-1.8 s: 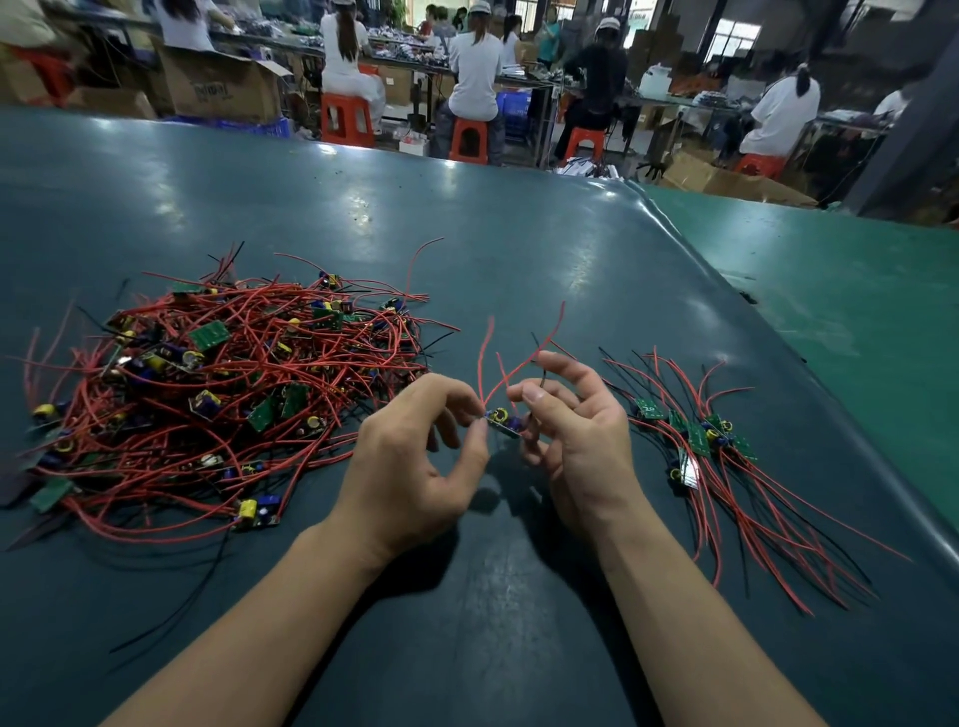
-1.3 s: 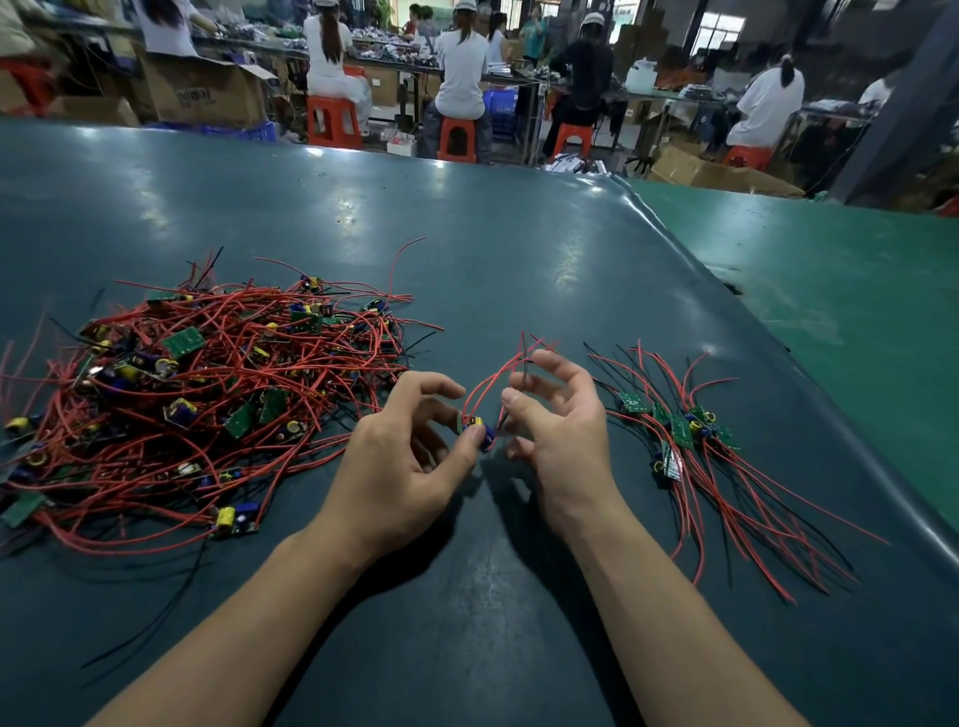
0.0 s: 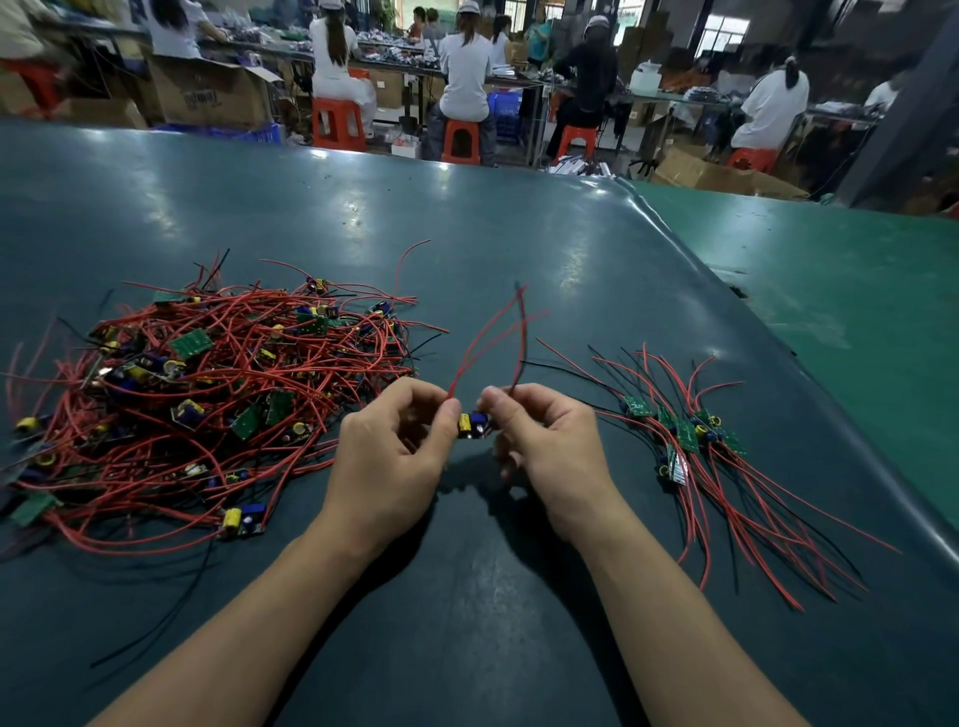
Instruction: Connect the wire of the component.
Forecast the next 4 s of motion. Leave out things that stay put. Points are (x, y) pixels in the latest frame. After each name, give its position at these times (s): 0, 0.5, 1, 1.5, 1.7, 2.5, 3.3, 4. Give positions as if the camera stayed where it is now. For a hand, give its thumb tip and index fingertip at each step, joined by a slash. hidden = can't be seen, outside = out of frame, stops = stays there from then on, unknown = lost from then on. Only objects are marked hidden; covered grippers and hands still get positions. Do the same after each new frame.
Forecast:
small circuit board with red and black wires: (474, 424) (462, 392) (471, 402) (477, 411) (478, 412) (467, 403) (474, 414) (466, 413)
left hand: (452, 402)/(451, 410) (456, 396)/(447, 386) (481, 418)/(466, 410) (484, 424)/(461, 426) (486, 427)/(464, 429) (481, 419)/(458, 418) (476, 428)/(454, 431) (469, 393)/(452, 397)
right hand: (485, 393)/(483, 411) (508, 373)/(499, 390) (514, 379)/(518, 387) (588, 365)/(596, 385) (600, 365)/(605, 386) (536, 366)/(525, 387) (610, 368)/(602, 377) (593, 364)/(576, 378)

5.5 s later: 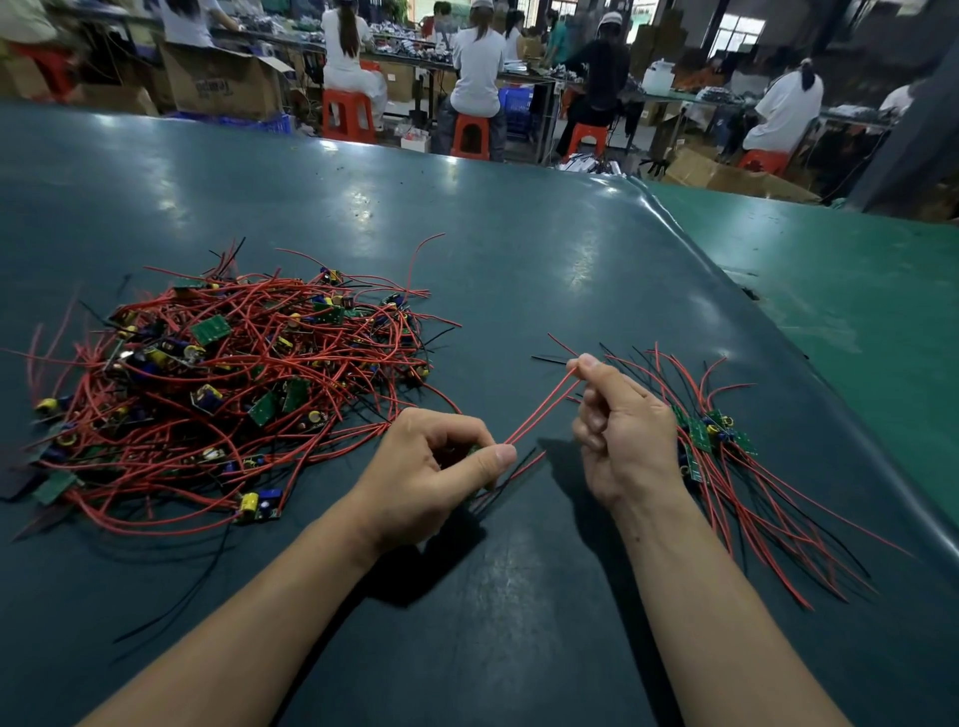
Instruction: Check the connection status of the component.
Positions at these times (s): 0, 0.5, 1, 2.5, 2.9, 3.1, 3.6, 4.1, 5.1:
small circuit board with red and black wires: (487, 462) (472, 423) (622, 340) hidden hidden hidden hidden (644, 424) (644, 424)
small circuit board with red and black wires: hidden hidden hidden (514, 338) (523, 303) (584, 323) (569, 385) (488, 414) (525, 386)
left hand: (511, 449)/(485, 490) (470, 374)/(492, 368) (429, 359)/(452, 368) (414, 381)/(404, 389) (418, 378)/(406, 389) (416, 376)/(408, 394) (411, 365)/(418, 376) (455, 401)/(482, 402) (400, 334)/(476, 386)
right hand: (579, 362)/(576, 370) (468, 430)/(460, 421) (656, 337)/(655, 344) (528, 346)/(518, 341) (562, 260)/(563, 262) (639, 354)/(643, 349) (572, 366)/(578, 360) (483, 362)/(460, 392) (536, 352)/(548, 362)

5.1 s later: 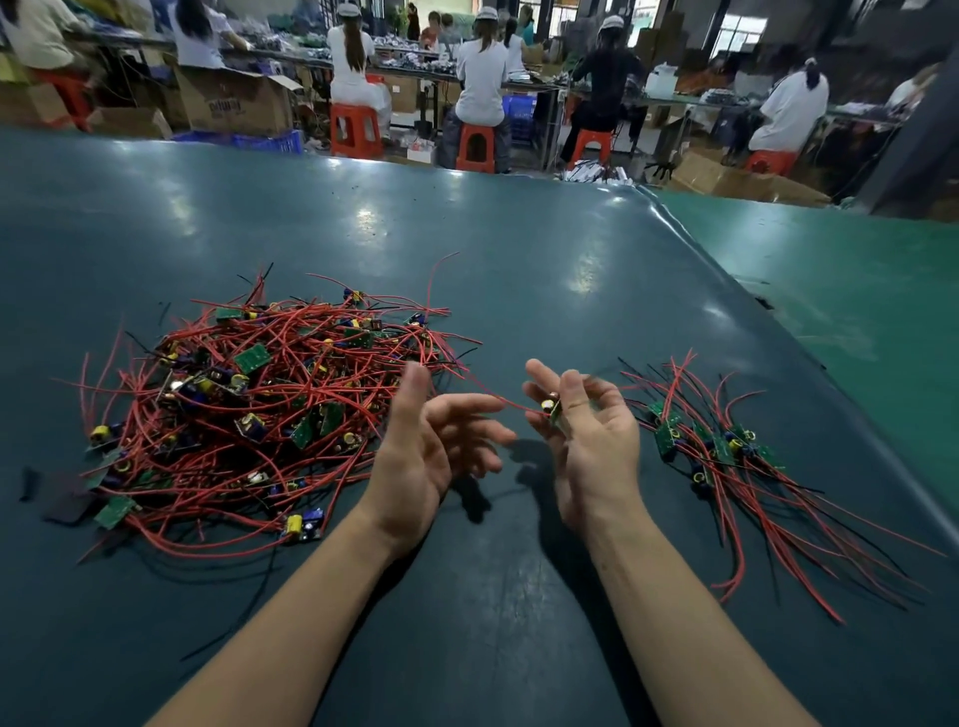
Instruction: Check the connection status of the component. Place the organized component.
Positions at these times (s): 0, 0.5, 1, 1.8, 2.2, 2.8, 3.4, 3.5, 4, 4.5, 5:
small circuit board with red and black wires: (551, 408) (495, 433) (493, 421) (674, 383) (685, 422) stops
small circuit board with red and black wires: hidden hidden hidden hidden hidden (358, 398) (437, 427) (487, 401) (508, 430) (506, 418) (519, 428)
left hand: (436, 363)/(505, 409) (490, 403)/(500, 418) (492, 398)/(488, 427) (475, 389)/(492, 441) (413, 393)/(400, 387) (363, 393)/(370, 379) (549, 476)/(551, 463) (529, 448)/(525, 449) (504, 400)/(503, 420) (525, 428)/(509, 415) (523, 420)/(517, 441)
right hand: (561, 374)/(573, 383) (510, 412)/(503, 410) (502, 427)/(501, 420) (671, 391)/(685, 407) (633, 402)/(623, 415) (593, 386)/(584, 404) (478, 455)/(463, 422) (510, 406)/(505, 399) (542, 389)/(526, 377) (528, 395)/(519, 402) (598, 377)/(584, 385)

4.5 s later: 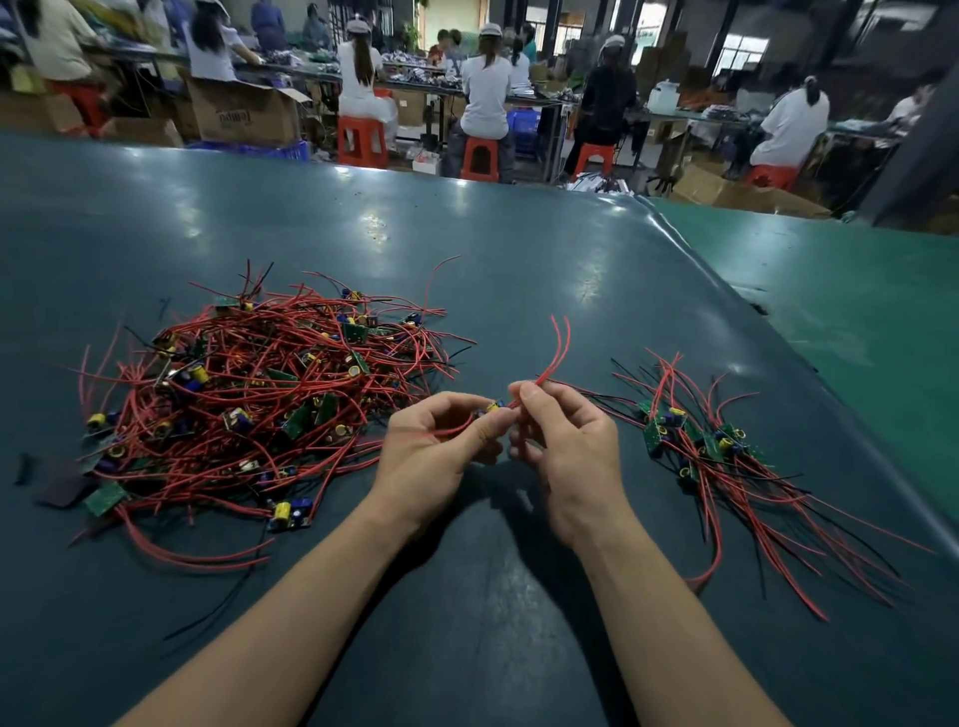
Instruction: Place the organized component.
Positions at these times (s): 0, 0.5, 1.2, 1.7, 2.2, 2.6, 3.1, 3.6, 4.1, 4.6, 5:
small circuit board with red and black wires: (496, 411) (509, 421) (502, 421) (487, 404) (492, 415) (490, 426) (428, 404) (504, 402) (504, 433) (499, 430) (503, 437)
left hand: (513, 419)/(499, 408) (511, 411)/(505, 432) (501, 414)/(493, 433) (486, 393)/(486, 409) (493, 405)/(484, 425) (491, 417)/(468, 444) (452, 357)/(441, 385) (499, 417)/(506, 403) (507, 431)/(478, 455) (499, 429)/(478, 454) (506, 438)/(477, 463)
right hand: (518, 389)/(509, 395) (589, 373)/(574, 381) (623, 381)/(627, 387) (517, 385)/(509, 407) (521, 383)/(501, 408) (599, 380)/(589, 388) (512, 404)/(520, 405) (508, 392)/(488, 386) (553, 371)/(538, 381) (602, 358)/(572, 374) (548, 377)/(534, 389)

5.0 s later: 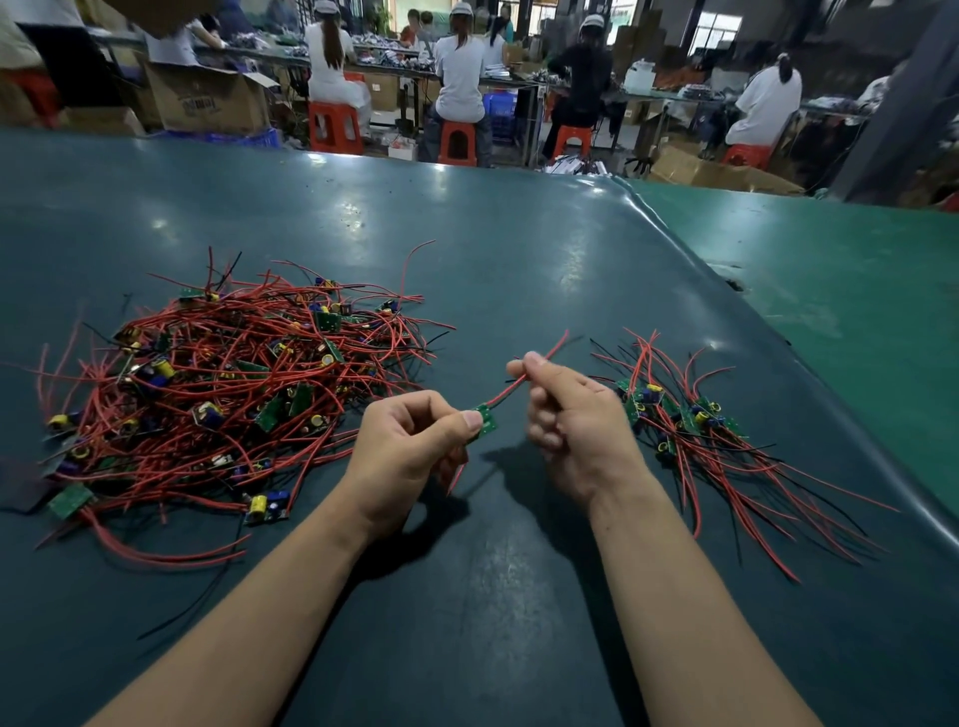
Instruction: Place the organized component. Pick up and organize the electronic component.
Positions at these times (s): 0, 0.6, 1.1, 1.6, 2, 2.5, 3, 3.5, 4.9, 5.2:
small circuit board with red and black wires: (481, 420) (463, 378) (626, 336) (714, 438) stops
small circuit board with red and black wires: hidden hidden hidden hidden (343, 368) (489, 385) (464, 399) (473, 406) (445, 393) (411, 367)
left hand: (483, 421)/(455, 447) (446, 376)/(462, 360) (415, 356)/(419, 352) (347, 390)/(315, 349) (356, 368)/(331, 354) (460, 398)/(466, 384) (476, 406)/(473, 384) (486, 410)/(478, 404) (459, 392)/(458, 404) (404, 363)/(407, 399)
right hand: (524, 359)/(511, 371) (483, 360)/(468, 394) (634, 319)/(621, 359) (626, 389)/(614, 395) (602, 383)/(589, 390) (498, 365)/(482, 383) (484, 371)/(470, 391) (599, 351)/(579, 365) (587, 358)/(574, 367) (600, 345)/(580, 356)

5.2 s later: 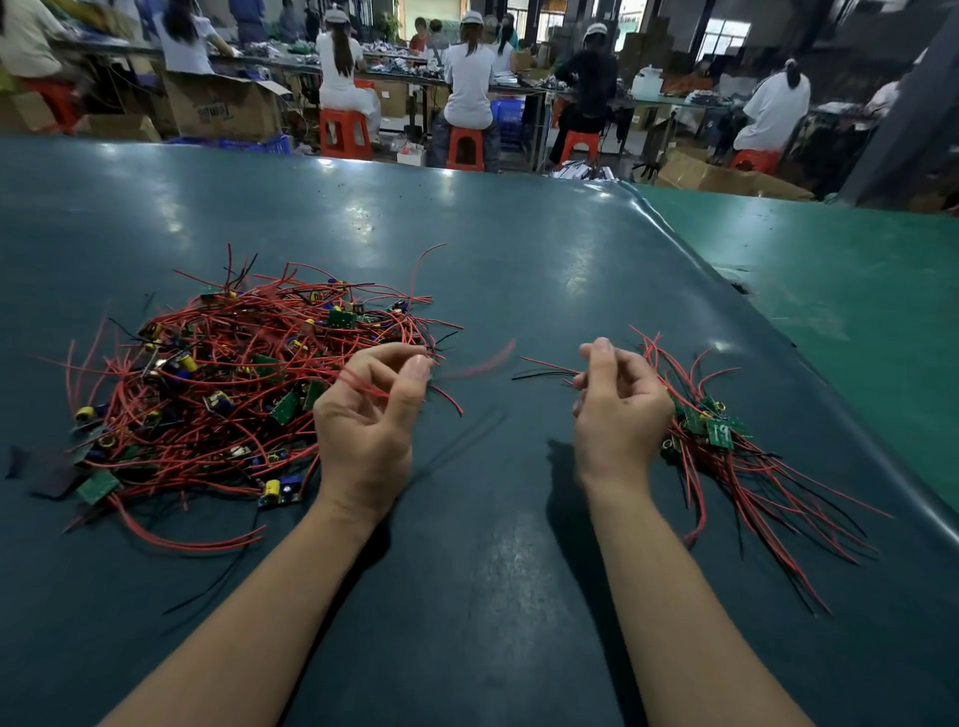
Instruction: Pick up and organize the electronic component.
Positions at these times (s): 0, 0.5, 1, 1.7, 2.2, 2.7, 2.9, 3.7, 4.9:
small circuit board with red and black wires: (423, 361) (470, 393) (487, 409) (487, 429) (477, 413) (445, 376) (470, 382) (709, 431) (709, 431)
left hand: (416, 357)/(418, 393) (468, 383)/(470, 390) (486, 401)/(482, 431) (493, 422)/(481, 455) (480, 404)/(474, 434) (437, 367)/(458, 412) (448, 371)/(456, 429) (415, 377)/(414, 376) (497, 415)/(499, 412)
right hand: (606, 343)/(586, 353) (482, 375)/(465, 377) (532, 348)/(525, 366) (595, 341)/(578, 376) (501, 369)/(494, 380) (508, 357)/(488, 360) (457, 405)/(456, 395) (637, 375)/(624, 372) (476, 388)/(469, 378)

